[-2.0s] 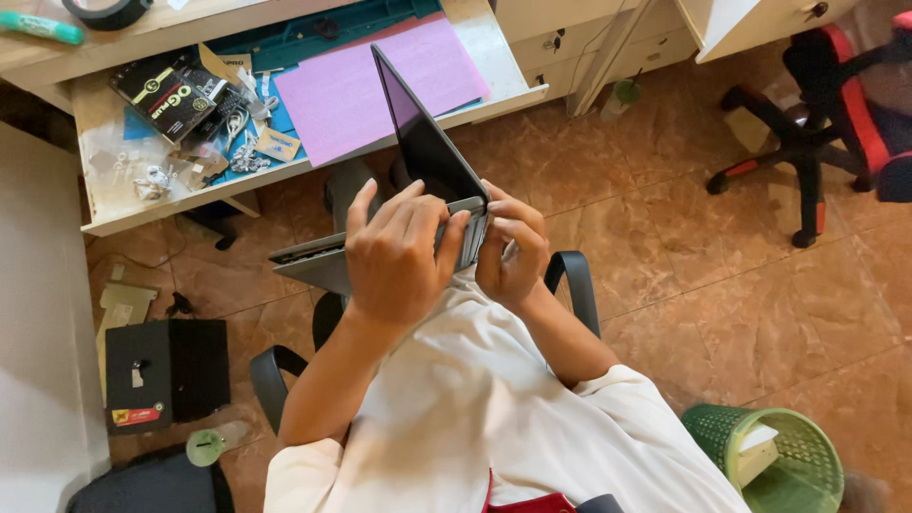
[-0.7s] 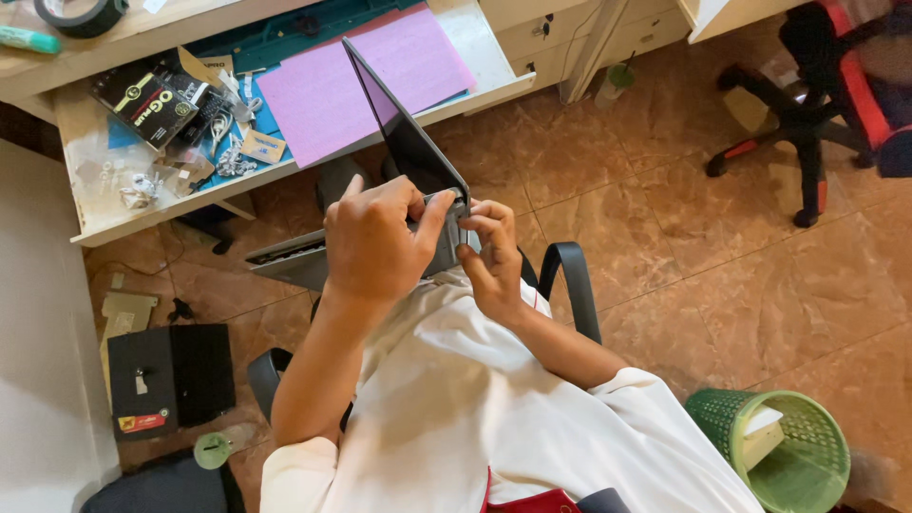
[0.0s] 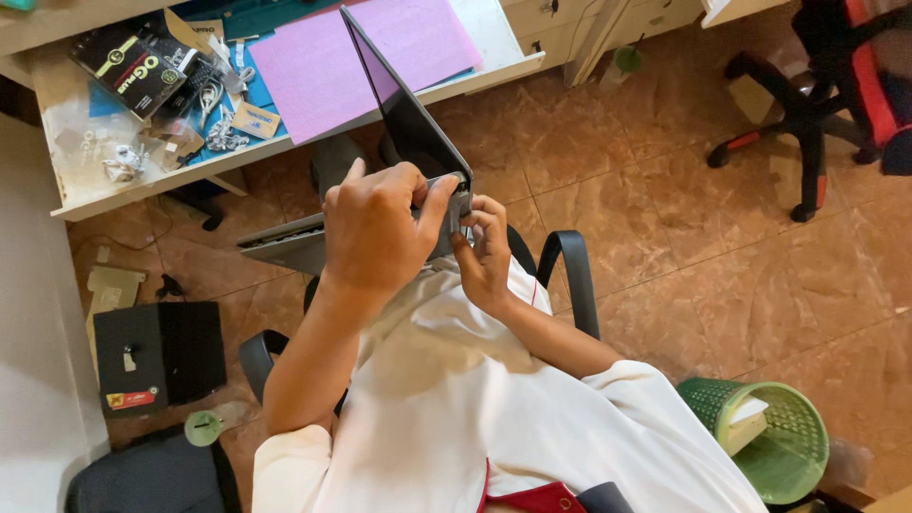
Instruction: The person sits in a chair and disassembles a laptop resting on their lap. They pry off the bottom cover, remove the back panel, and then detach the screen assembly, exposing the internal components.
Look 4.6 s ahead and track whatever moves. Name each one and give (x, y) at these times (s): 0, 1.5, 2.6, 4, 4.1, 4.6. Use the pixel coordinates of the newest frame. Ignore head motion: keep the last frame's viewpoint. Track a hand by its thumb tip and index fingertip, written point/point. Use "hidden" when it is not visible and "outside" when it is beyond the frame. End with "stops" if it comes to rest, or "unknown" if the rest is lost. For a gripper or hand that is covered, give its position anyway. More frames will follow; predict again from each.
grey laptop: (403, 178) (406, 182) (408, 189) (409, 198) (406, 198) (398, 180)
grey laptop bottom cover: (311, 256) (310, 257) (311, 258) (393, 278) (381, 294) (705, 199)
left hand: (450, 179)/(422, 213) (455, 184)/(424, 217) (462, 183)/(428, 211) (435, 181)/(414, 208) (434, 182)/(412, 207) (442, 206)/(407, 216)
right hand: (454, 233)/(461, 224) (435, 232)/(463, 215) (446, 258)/(460, 237) (453, 263)/(448, 260) (465, 263)/(459, 262) (671, 199)/(679, 196)

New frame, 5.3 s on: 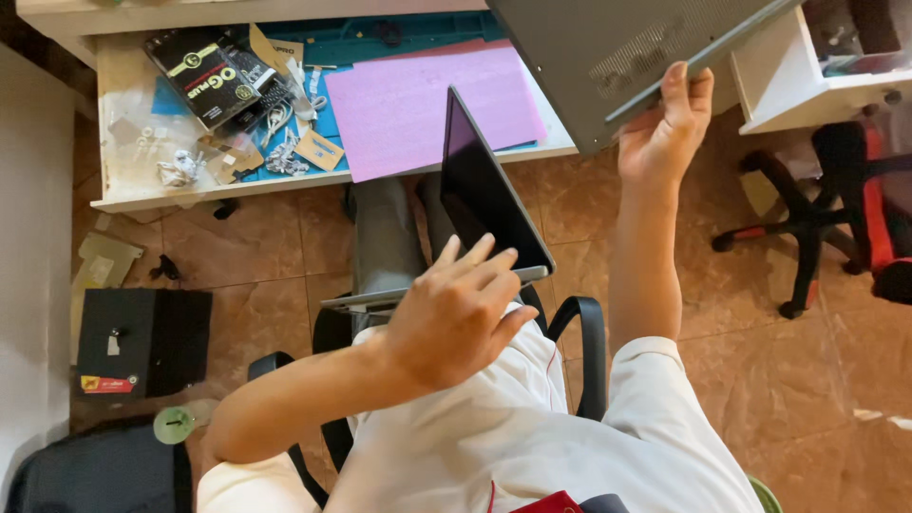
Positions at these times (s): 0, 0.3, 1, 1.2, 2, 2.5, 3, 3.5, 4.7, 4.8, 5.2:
grey laptop: (463, 242) (460, 243) (454, 240) (453, 234) (447, 235) (448, 233) (468, 230) (477, 245) (497, 297) (509, 300) (542, 313)
grey laptop bottom cover: (634, 43) outside outside outside outside stops
left hand: (530, 316)/(509, 292) (533, 318)/(511, 297) (525, 314)/(500, 302) (526, 308)/(498, 302) (518, 308)/(495, 301) (524, 306)/(494, 296) (520, 292)/(500, 293) (497, 304)/(467, 324) (376, 306)/(375, 304) (372, 302)/(385, 306) (381, 302)/(442, 281)
right hand: (677, 67)/(687, 77) outside outside outside outside (384, 7)/outside (539, 305)/(523, 239) (509, 304)/(484, 254) (557, 344)/(534, 312) (579, 347)/(552, 311) (629, 371)/(609, 330)

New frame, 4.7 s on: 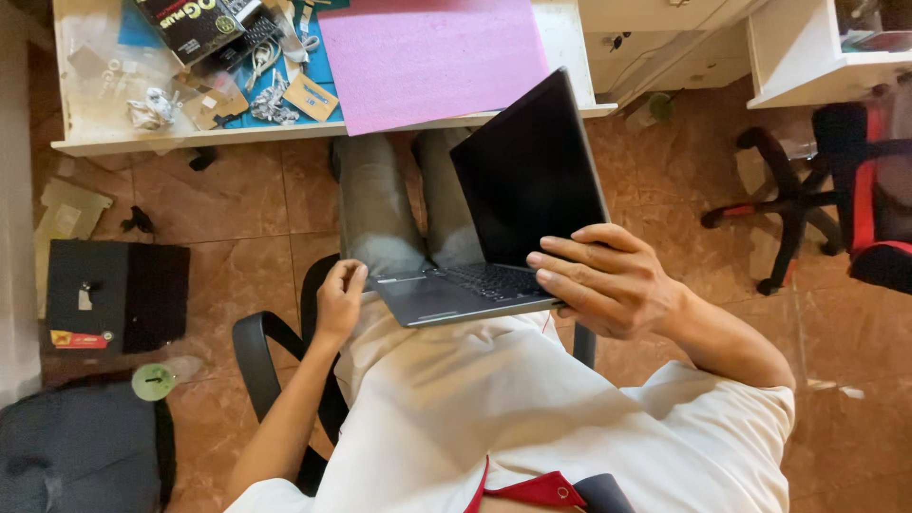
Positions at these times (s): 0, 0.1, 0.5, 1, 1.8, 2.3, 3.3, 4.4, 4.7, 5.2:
grey laptop: (492, 264) (504, 267) (537, 281) (541, 260) (457, 177) (454, 127) (449, 110) (450, 128) (447, 117) (444, 109)
left hand: (364, 268)/(363, 266) (360, 264)/(373, 268) (370, 264)/(433, 245) (365, 266)/(410, 244) (250, 262)/(304, 150) (281, 121)/(325, 95) (329, 114)/(318, 102) (342, 164)/(333, 152) (366, 155)/(337, 143) (380, 162)/(339, 135)
right hand: (557, 313)/(534, 280) (579, 318)/(553, 280) (626, 343)/(608, 301) (691, 304)/(669, 272) (623, 177)/(605, 177) (579, 134)/(566, 137) (576, 113)/(561, 112) (592, 127)/(566, 128) (595, 114)/(560, 120) (552, 88)/(552, 71)

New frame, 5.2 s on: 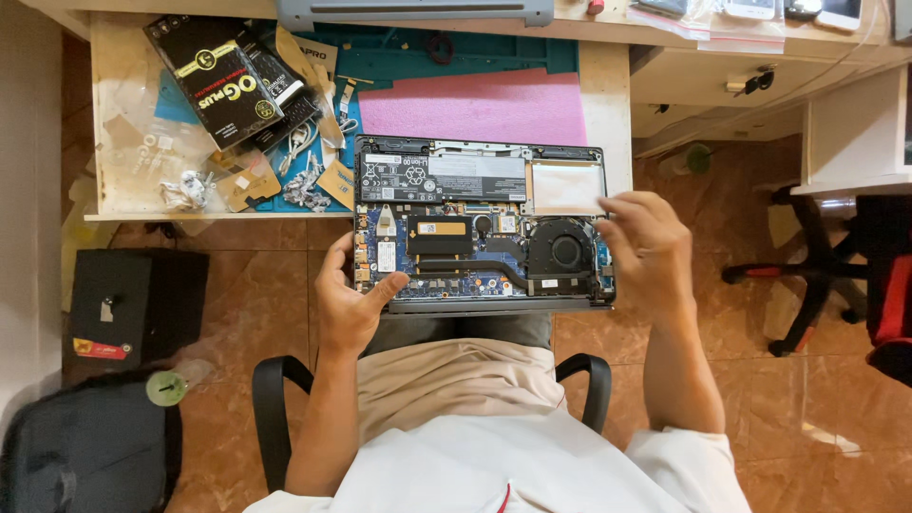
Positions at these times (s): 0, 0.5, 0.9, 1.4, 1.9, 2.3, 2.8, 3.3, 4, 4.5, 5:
left hand: (410, 278)/(371, 236) (416, 283)/(373, 237) (417, 286)/(375, 240) (419, 289)/(375, 242) (419, 289)/(375, 241) (419, 291)/(373, 243) (422, 289)/(373, 237) (420, 293)/(369, 239) (425, 295)/(375, 240) (391, 280)/(367, 236) (394, 237)/(370, 206)
right hand: (597, 218)/(599, 199) (456, 212)/(452, 212) (459, 210)/(462, 203) (463, 213)/(462, 211) (456, 209)/(460, 210) (453, 210)/(459, 211) (453, 204)/(457, 204) (453, 203)/(457, 205) (461, 186)/(452, 182) (679, 245)/(664, 197) (625, 259)/(599, 235)

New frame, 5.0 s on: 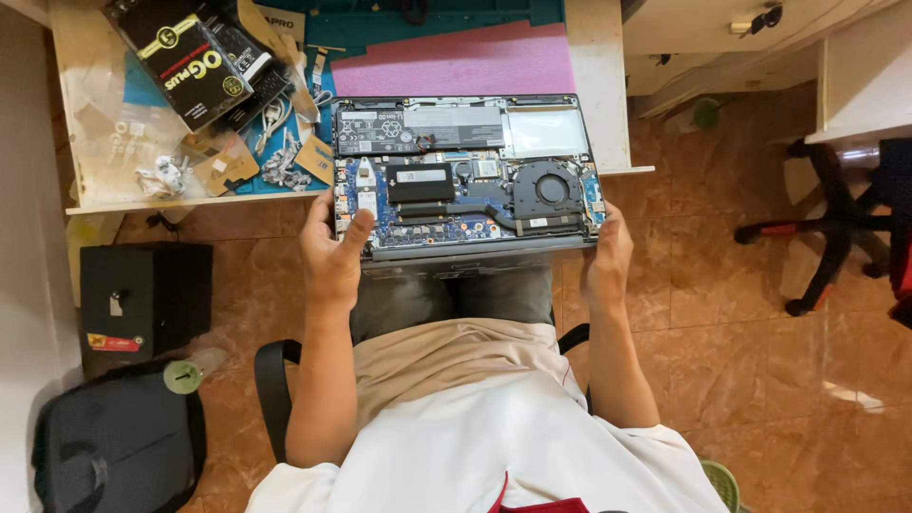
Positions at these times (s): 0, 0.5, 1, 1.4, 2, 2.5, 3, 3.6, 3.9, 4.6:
grey laptop: (466, 178) (472, 165) (472, 164) (458, 162) (447, 169) stops
left hand: (374, 210)/(350, 181) (324, 180)/(335, 164) (333, 237)/(350, 219) (349, 234)/(356, 216) (377, 246)/(363, 214) (380, 246)/(364, 214) (380, 247)/(364, 214) (373, 247)/(363, 214) stops
right hand: (621, 219)/(595, 197) (629, 204)/(602, 187) (635, 208)/(599, 189) (566, 194)/(564, 177) (372, 219)/(390, 222) (374, 213)/(396, 222) (366, 218)/(393, 218) (377, 229)/(380, 235) (368, 243)/(385, 237) (384, 252)/(386, 241)

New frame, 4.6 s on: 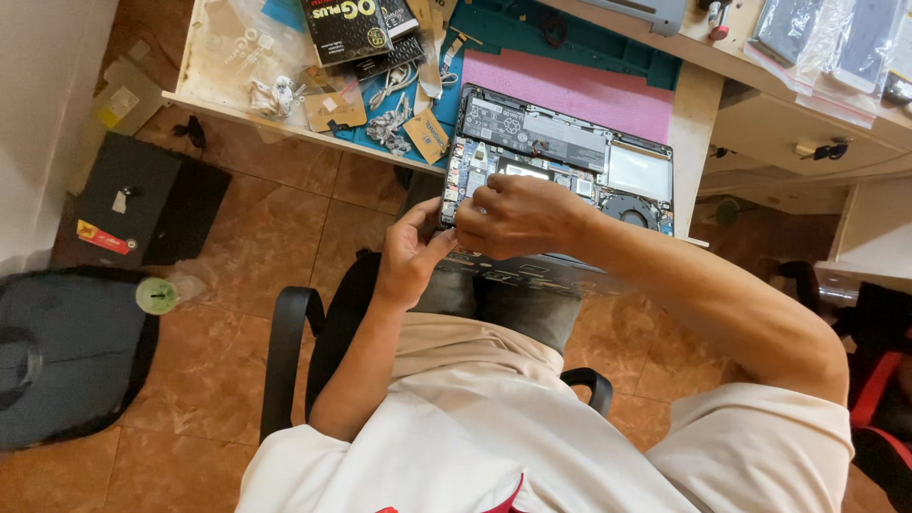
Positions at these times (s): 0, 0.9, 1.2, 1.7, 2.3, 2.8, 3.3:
right hand: (466, 238)/(473, 228) (483, 202)/(485, 201) (480, 212)/(479, 209) (473, 212)/(480, 218) (466, 209)/(482, 214) (458, 227)/(480, 226) (459, 242)/(476, 232)

